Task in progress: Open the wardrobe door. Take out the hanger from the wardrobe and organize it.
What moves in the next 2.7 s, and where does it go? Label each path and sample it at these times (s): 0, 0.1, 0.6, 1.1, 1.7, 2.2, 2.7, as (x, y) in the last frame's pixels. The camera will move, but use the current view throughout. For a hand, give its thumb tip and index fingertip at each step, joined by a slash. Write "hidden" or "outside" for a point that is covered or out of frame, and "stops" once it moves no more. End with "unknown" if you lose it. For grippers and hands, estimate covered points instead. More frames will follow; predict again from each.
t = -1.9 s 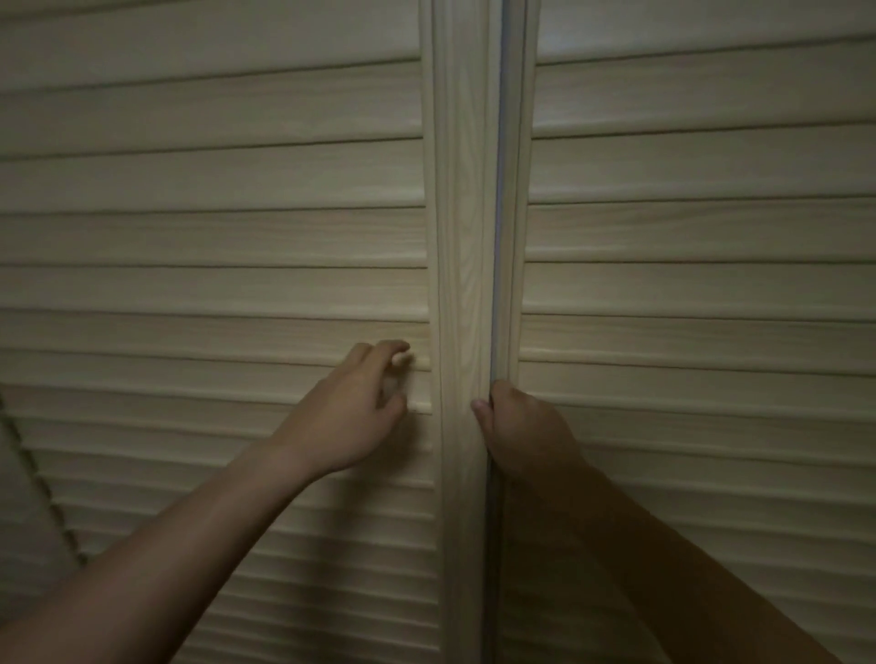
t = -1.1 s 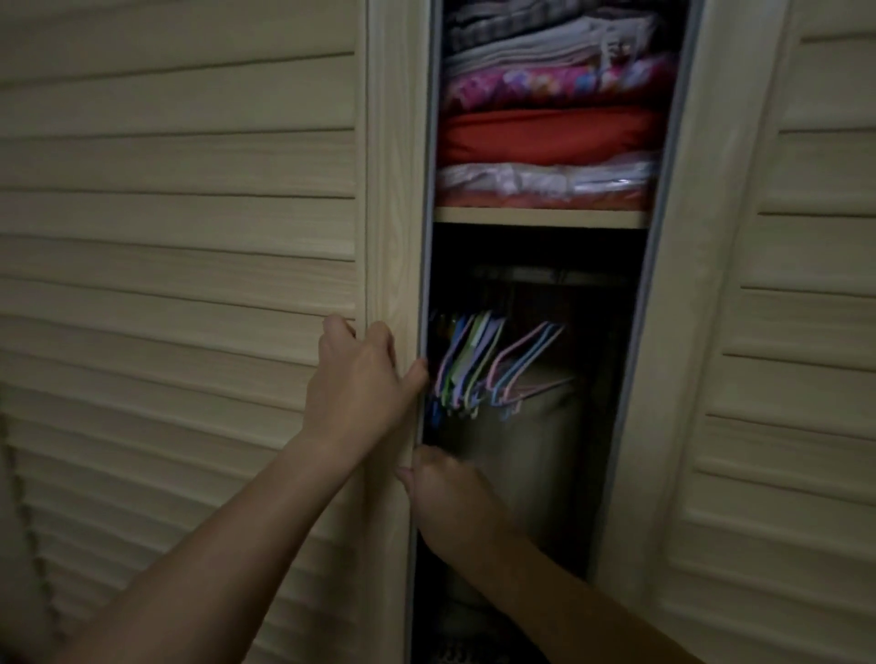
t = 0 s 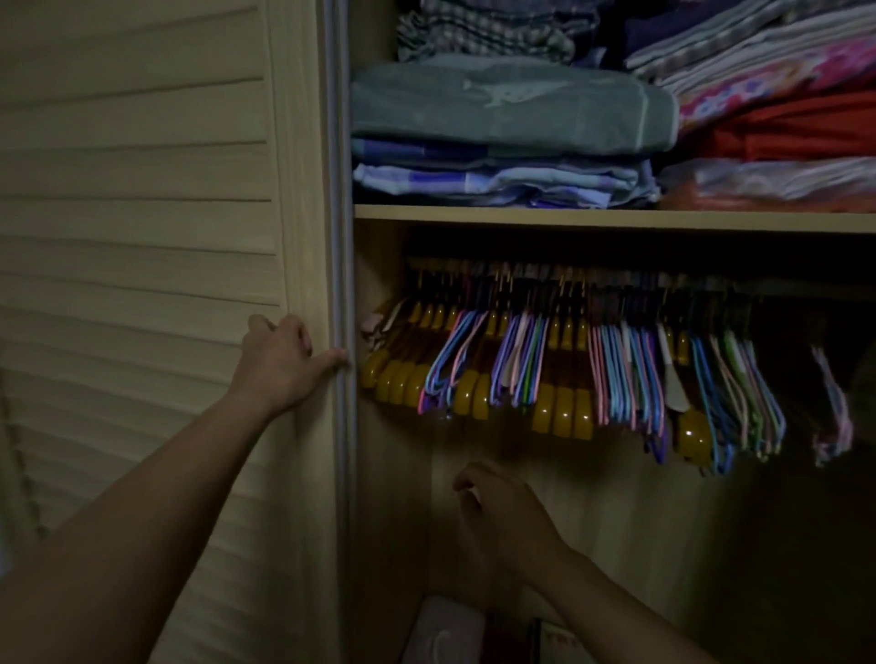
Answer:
louvered sliding wardrobe door: (171, 329) (168, 336) (237, 304) hidden hidden hidden hidden
pale pink wire hanger: (838, 408) (838, 408) (838, 408) (838, 408) (838, 395) (752, 386) (752, 393)
blue wire hanger: (831, 408) (831, 408) (831, 408) (831, 408) (837, 393) (753, 384) (752, 390)
pink wire hanger: (824, 408) (824, 408) (824, 408) (824, 408) (833, 392) (748, 382) (746, 389)
left hand: (349, 349)/(306, 351) (349, 350)/(306, 350) (341, 373)/(327, 342) (664, 373)/(670, 378) (718, 361)/(726, 373) (691, 350)/(699, 358) (752, 372)/(740, 343)
right hand: (466, 497)/(458, 494) (461, 486)/(455, 486) (610, 466)/(601, 465) outside (813, 396)/(806, 383) (736, 380)/(719, 366) (753, 379)/(730, 375)

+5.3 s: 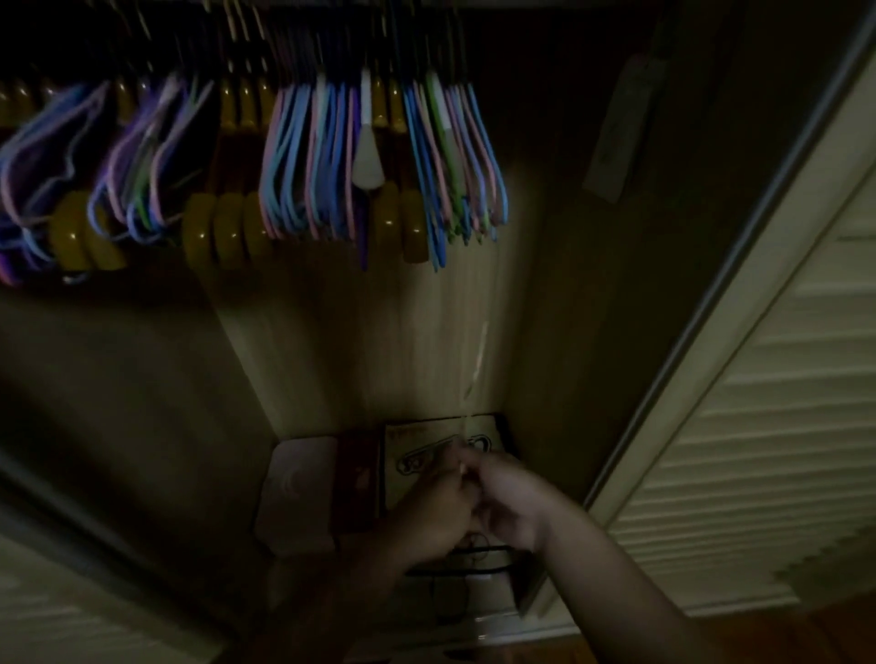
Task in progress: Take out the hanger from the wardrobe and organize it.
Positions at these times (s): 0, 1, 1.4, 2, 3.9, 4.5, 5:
pale pink wire hanger: (472, 411) (635, 96) (658, 111) (656, 103) hidden hidden hidden
blue wire hanger: (490, 157) (490, 157) (490, 157) (482, 151) (327, 485) (489, 391) (605, 185)
left hand: (467, 469)/(481, 459) (440, 65)/(446, 77) (429, 92)/(437, 95) (410, 125)/(419, 121) (323, 508)/(343, 501) (516, 411)/(529, 430) (459, 95)/(480, 112)
right hand: (446, 457)/(429, 471) (632, 149)/(622, 164) (660, 163)/(648, 152) (475, 150)/(465, 159) (460, 478)/(454, 476) (510, 420)/(504, 429) (659, 222)/(660, 259)

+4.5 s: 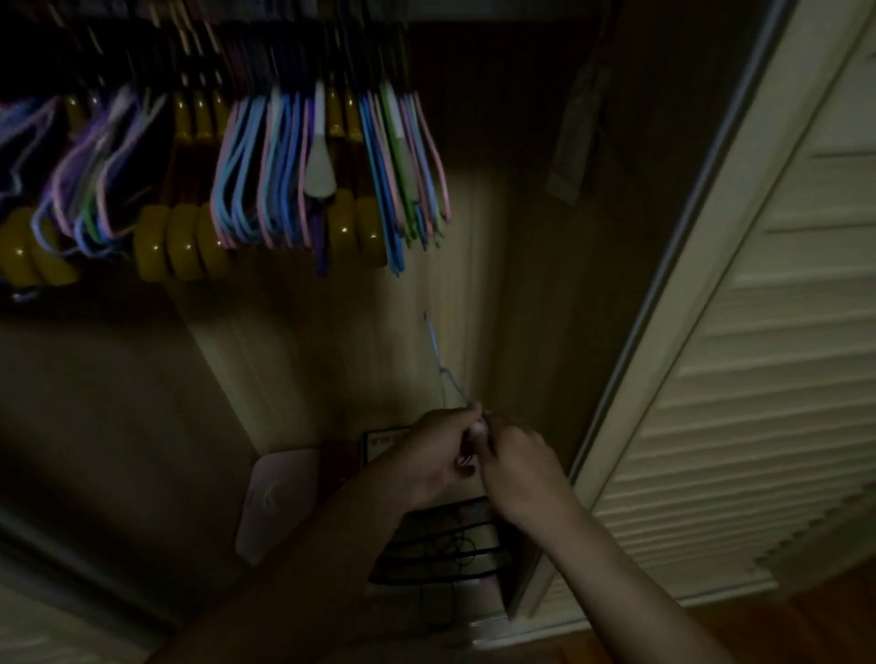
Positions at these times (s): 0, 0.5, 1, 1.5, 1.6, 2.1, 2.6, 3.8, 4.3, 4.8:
blue wire hanger: (454, 393) (548, 176) (581, 54) (593, 109) (596, 116) hidden hidden hidden hidden hidden
pink wire hanger: (435, 157) (435, 157) (435, 157) (435, 157) (435, 157) (435, 157) (439, 140) (395, 469) (364, 460) (379, 483)
left hand: (482, 411)/(495, 429) (393, 106)/(416, 122) (344, 66)/(357, 81) (362, 95)/(374, 104) (368, 110)/(378, 118) (342, 123)/(355, 111) (317, 140)/(332, 141) unknown
right hand: (474, 419)/(470, 430) (596, 222)/(599, 257) (601, 96)/(595, 132) (608, 179)/(599, 109) (619, 181)/(603, 127) (438, 128)/(430, 128) (441, 143)/(440, 119) (475, 371)/(455, 368) (507, 373)/(497, 376) (417, 441)/(409, 477)

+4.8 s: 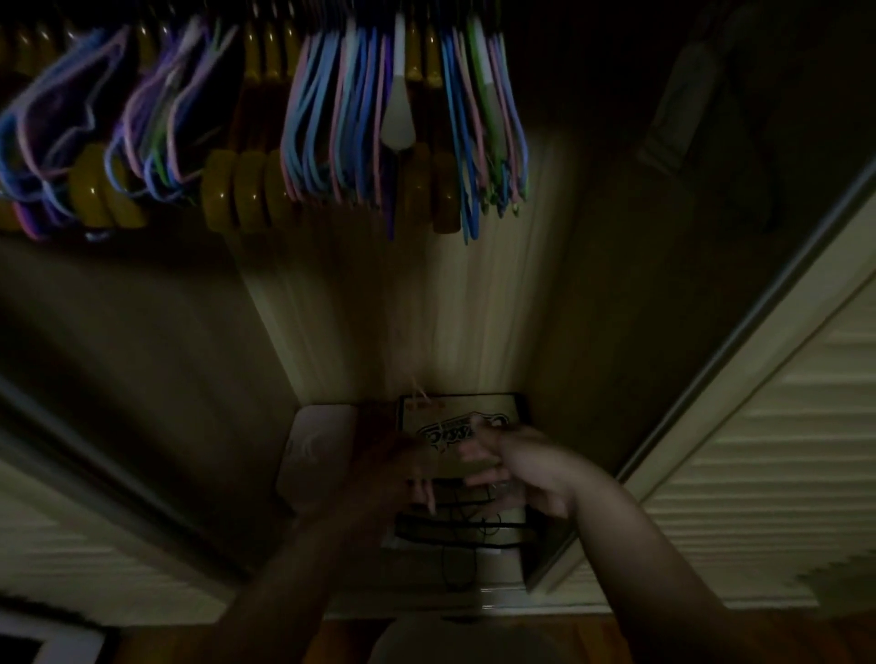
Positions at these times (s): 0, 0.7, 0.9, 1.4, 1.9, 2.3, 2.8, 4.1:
pink wire hanger: (427, 459) (606, 295) (665, 196) (712, 23) (692, 61) (728, 75) (717, 131) (717, 131)
light green wire hanger: hidden hidden hidden hidden hidden hidden (519, 129) (553, 192)
left hand: (436, 446)/(432, 465) (530, 306)/(551, 314) (532, 143)/(547, 152) (476, 29)/(480, 22) (440, 57)/(449, 58) (453, 67)/(464, 64) (433, 87)/(443, 87) (420, 244)/(436, 243)
right hand: (469, 420)/(456, 455) (677, 292)/(649, 307) (757, 193)/(713, 212) (794, 36)/(748, 54) (724, 115)/(745, 54) (751, 129)/(741, 111) (542, 114)/(537, 119) (607, 188)/(594, 175)

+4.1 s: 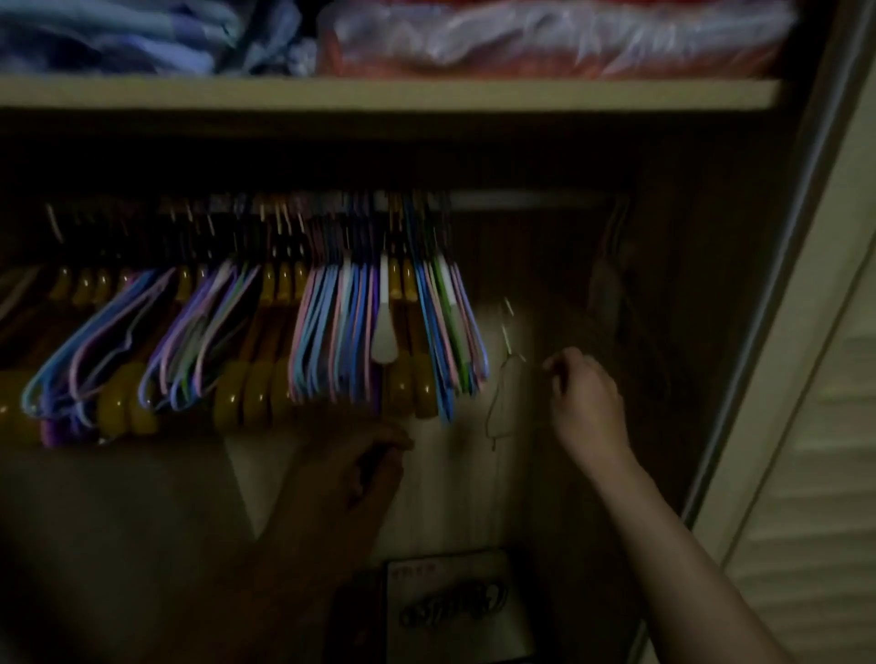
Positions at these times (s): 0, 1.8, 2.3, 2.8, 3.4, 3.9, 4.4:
light green wire hanger: (513, 386) (484, 552) (577, 386) (595, 295) (615, 302) (622, 338) (622, 338)
left hand: (406, 462)/(419, 457) outside/(501, 633) (463, 372)/(479, 372) (455, 306)/(454, 305) (462, 315)/(460, 310) (382, 333)/(387, 329) (329, 333)/(344, 326)
right hand: (556, 382)/(544, 371) (482, 605)/(459, 623) (626, 402)/(612, 426) (627, 306)/(615, 331) (634, 343)/(643, 300) (496, 318)/(490, 321) (482, 325)/(486, 302)

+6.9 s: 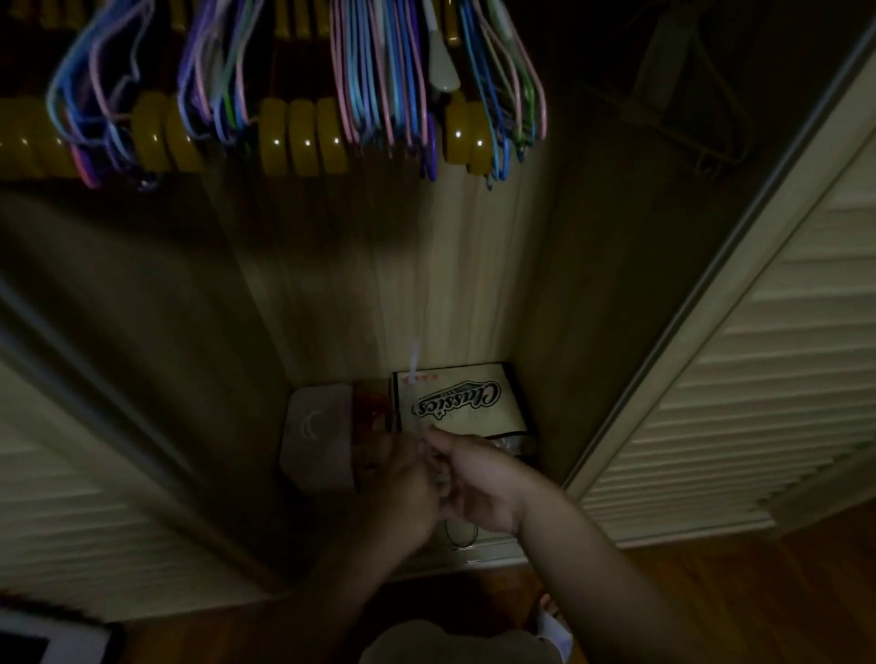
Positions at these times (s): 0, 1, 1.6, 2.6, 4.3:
lavender wire hanger: (418, 424) (639, 160) (653, 52) (670, 118) (670, 118)
pink wire hanger: (531, 75) (531, 75) (531, 75) (518, 54) (446, 421)
left hand: (427, 461)/(431, 449) (383, 44)/(400, 25) outside outside unknown
right hand: (420, 428)/(400, 458) (716, 175)/(694, 208) (681, 69)/(674, 79) (527, 81)/(531, 71) (583, 336)/(565, 326)

